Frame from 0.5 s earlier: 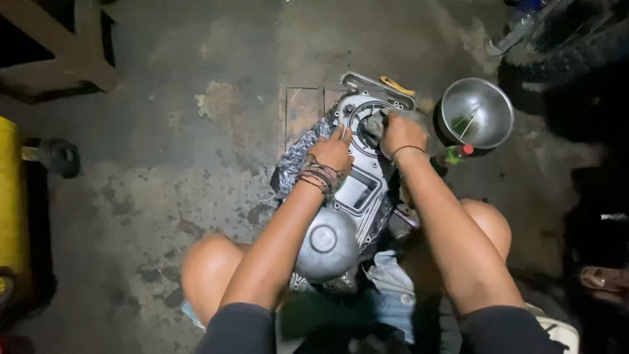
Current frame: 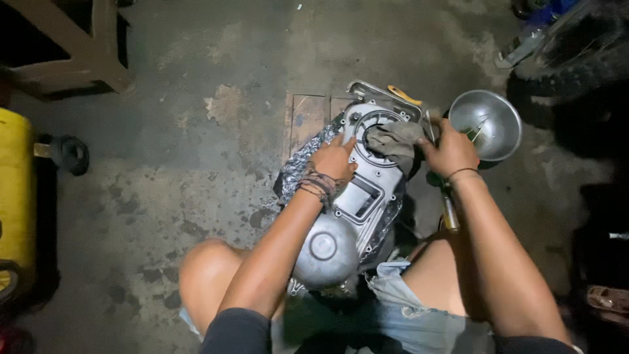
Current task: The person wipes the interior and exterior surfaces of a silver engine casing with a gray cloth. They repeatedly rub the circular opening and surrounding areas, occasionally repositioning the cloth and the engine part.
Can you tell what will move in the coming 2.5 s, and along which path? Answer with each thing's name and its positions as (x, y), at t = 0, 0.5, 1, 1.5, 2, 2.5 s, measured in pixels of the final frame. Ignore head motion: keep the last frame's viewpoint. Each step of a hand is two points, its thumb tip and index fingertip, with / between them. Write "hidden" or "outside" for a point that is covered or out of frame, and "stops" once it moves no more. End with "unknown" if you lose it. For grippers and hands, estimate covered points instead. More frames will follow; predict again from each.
silver engine casing: (352, 197) (351, 196) (347, 197) (356, 203) (370, 201) (350, 203)
gray cloth: (395, 141) (395, 142) (409, 150) (397, 154) (412, 154) (370, 136)
left hand: (355, 167)/(352, 139) (348, 164)/(324, 161) (315, 196)/(291, 204) (325, 210)/(300, 215) (331, 229)/(319, 219) (303, 242)/(300, 242)
right hand: (420, 140)/(435, 127) (412, 137)/(423, 141) (407, 168)/(415, 186) (391, 177)/(400, 183) (408, 172)/(414, 173) (368, 153)/(381, 159)

